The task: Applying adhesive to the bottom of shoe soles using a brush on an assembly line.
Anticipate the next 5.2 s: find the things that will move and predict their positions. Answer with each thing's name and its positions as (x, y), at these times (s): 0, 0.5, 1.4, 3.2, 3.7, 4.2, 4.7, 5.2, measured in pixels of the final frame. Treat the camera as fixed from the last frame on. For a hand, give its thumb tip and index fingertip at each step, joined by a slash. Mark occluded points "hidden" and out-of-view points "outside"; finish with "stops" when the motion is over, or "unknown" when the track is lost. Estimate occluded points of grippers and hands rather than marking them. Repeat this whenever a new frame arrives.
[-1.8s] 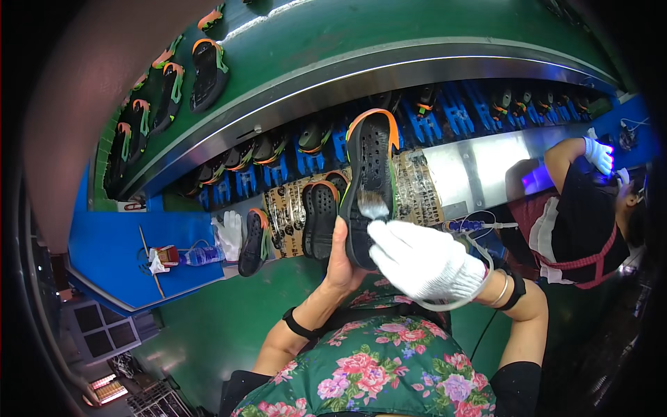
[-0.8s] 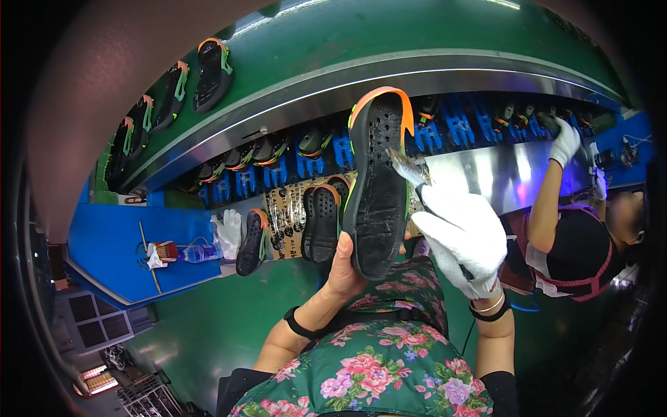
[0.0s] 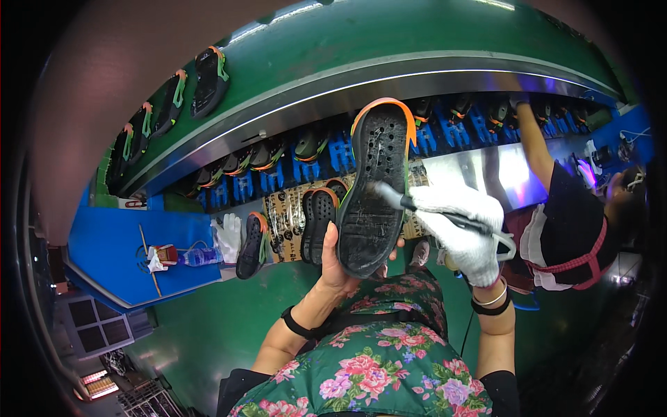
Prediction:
glue brush with black handle: (406, 202) (439, 213) (430, 217) (481, 232) (421, 231) (404, 230) (372, 239) (407, 187)
black sole with orange and green trim: (376, 188) (268, 94) (258, 57) stops
black sole with orange and green trim: (322, 223) (322, 223) (326, 217) (393, 17) stops
black sole with orange and green trim: (307, 226) (307, 226) (307, 226) (347, 204) (320, 217) (324, 226) (328, 220) (390, 205)
left hand: (320, 218)/(383, 207) (222, 108)/(281, 76) (341, 244)/(306, 221) (341, 197)/(320, 176) (336, 240)/(305, 223) (336, 237)/(321, 229) (327, 248)/(326, 222) (349, 224)/(386, 210)
right hand: (422, 219)/(421, 204) (455, 225)/(456, 210) (449, 222)/(442, 207) (494, 240)/(489, 229) (436, 237)/(433, 225) (419, 232)/(417, 220) (390, 245)/(385, 229) (406, 222)/(397, 204)

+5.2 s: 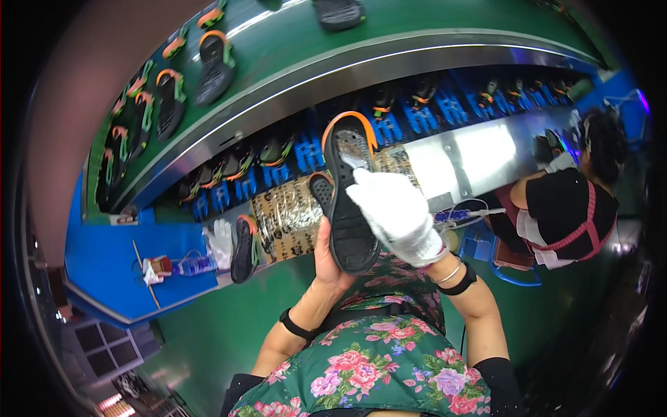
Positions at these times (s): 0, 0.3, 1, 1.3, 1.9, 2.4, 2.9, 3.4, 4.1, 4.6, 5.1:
glue brush with black handle: (366, 173) (393, 207) (498, 210) (499, 203) (478, 204) (471, 204) (521, 219) (524, 218) (527, 203) (523, 191) (527, 180)
black sole with orange and green trim: (351, 193) (389, 168) (406, 14) (395, 12) (427, 0) stops
black sole with orange and green trim: (322, 193) (322, 193) (322, 193) (322, 193) (333, 206) (332, 201) (489, 69) outside (452, 4) stops
left hand: (319, 215)/(355, 199) (345, 189)/(389, 178) (374, 17)/(411, 21) (368, 11)/(399, 14) (350, 229)/(313, 213) (344, 225)/(332, 218) (464, 102)/(449, 99) (453, 14)/outside (505, 20)/(504, 3) (497, 13)/outside (498, 24)/(503, 11)
right hand: (370, 208)/(356, 191) (399, 244)/(393, 225) (507, 221)/(509, 211) (507, 214)/(508, 204) (489, 212)/(488, 200) (481, 212)/(478, 201) (526, 230)/(529, 220) (528, 228)/(529, 217) (532, 216)/(531, 206) (527, 201)/(525, 195) (530, 193)/(528, 186)

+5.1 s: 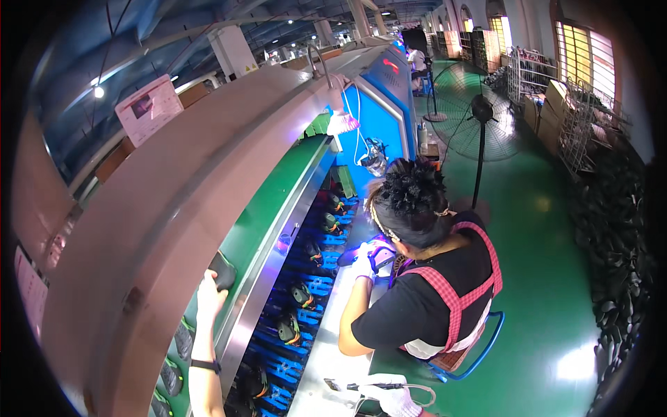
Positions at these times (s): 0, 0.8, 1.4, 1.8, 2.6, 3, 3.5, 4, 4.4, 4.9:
glue brush with black handle: (352, 387) outside outside outside outside outside outside outside outside outside
black sole with orange and green trim: (220, 271) outside outside outside outside outside outside outside outside outside
left hand: (223, 294)/(213, 280) outside outside outside outside outside unknown
right hand: (365, 391)/(361, 385) outside outside outside outside outside outside outside outside outside

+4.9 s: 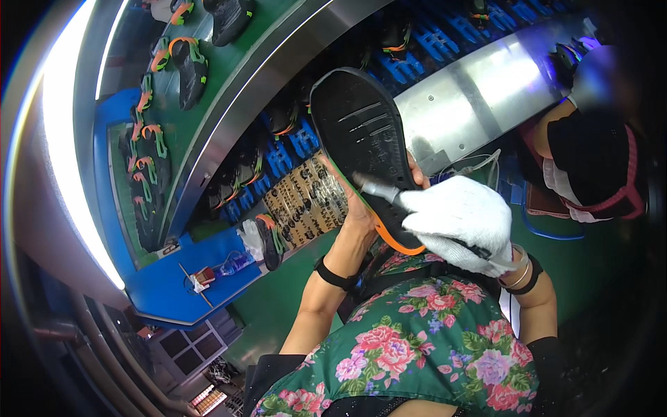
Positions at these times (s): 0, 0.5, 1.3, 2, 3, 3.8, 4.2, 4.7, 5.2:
glue brush with black handle: (397, 196) (400, 201) (404, 212) (420, 207) (414, 221) (438, 193) (438, 202) (425, 210) (414, 216)
black sole with orange and green trim: (369, 156) (359, 140) (347, 141) (346, 138) (359, 126) (370, 118) (385, 119) (439, 135) (430, 158)
left hand: (319, 161)/(407, 160) (308, 154)/(399, 144) (338, 179)/(390, 137) (350, 154)/(389, 139) (364, 147)/(400, 128) (359, 135)/(413, 125) (312, 128)/(419, 114) (382, 103)/(437, 121) (406, 115)/(433, 142)
right hand: (422, 236)/(409, 225) (421, 240)/(407, 231) (429, 243)/(417, 232) (442, 234)/(439, 224) (443, 253)/(427, 247) (456, 220)/(454, 207) (459, 226)/(457, 213) (447, 242)/(432, 231) (443, 233)/(429, 227)

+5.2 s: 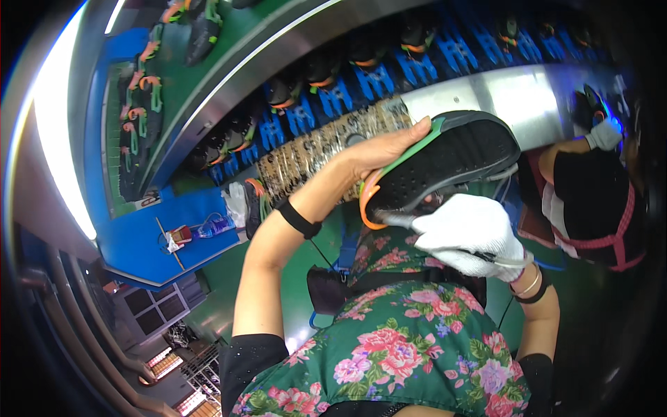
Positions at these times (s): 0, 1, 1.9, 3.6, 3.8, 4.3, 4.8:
glue brush with black handle: (411, 221) (451, 176) (433, 156) (459, 171) (449, 195) (460, 175) (449, 219)
black sole with orange and green trim: (438, 165) (430, 149) (437, 146) (404, 89) (403, 81) (422, 82) (454, 98)
left hand: (425, 116)/(443, 150) (373, 140)/(425, 136) (407, 153)/(450, 154) (367, 96)/(452, 84) (364, 93)/(451, 78) (367, 83)/(454, 79) (407, 92)/(470, 95)
right hand: (436, 245)/(424, 236) (467, 198)/(466, 188) (460, 195)/(457, 185) (467, 214)/(470, 204) (471, 217)/(476, 206) (468, 218)/(471, 212) (467, 245)/(466, 235)

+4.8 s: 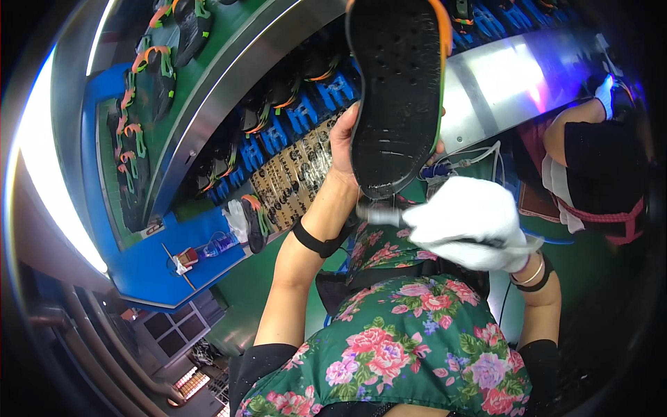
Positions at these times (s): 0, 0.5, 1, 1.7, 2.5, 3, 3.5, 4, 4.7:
glue brush with black handle: (403, 217) (408, 218) (411, 207) (398, 207) (426, 171) (424, 178) (466, 210) (497, 210) (486, 202)
black sole with orange and green trim: (398, 94) (440, 122) (454, 147) (424, 92) (424, 117) (449, 105) (364, 103) (331, 103) outside
left hand: (349, 100)/(416, 86) (382, 116)/(423, 117) (397, 130)/(427, 139) (356, 96)/(421, 94) (378, 116)/(424, 112) (379, 89)/(428, 92) (331, 111)/(393, 103) (283, 122)/(354, 104) outside
right hand: (427, 239)/(420, 231) (441, 245)/(419, 239) (436, 250)/(417, 243) (422, 227)/(422, 218) (448, 201)/(433, 186) (443, 221)/(427, 212) (492, 208)/(493, 195) (513, 218)/(518, 201) (503, 211)/(505, 197)

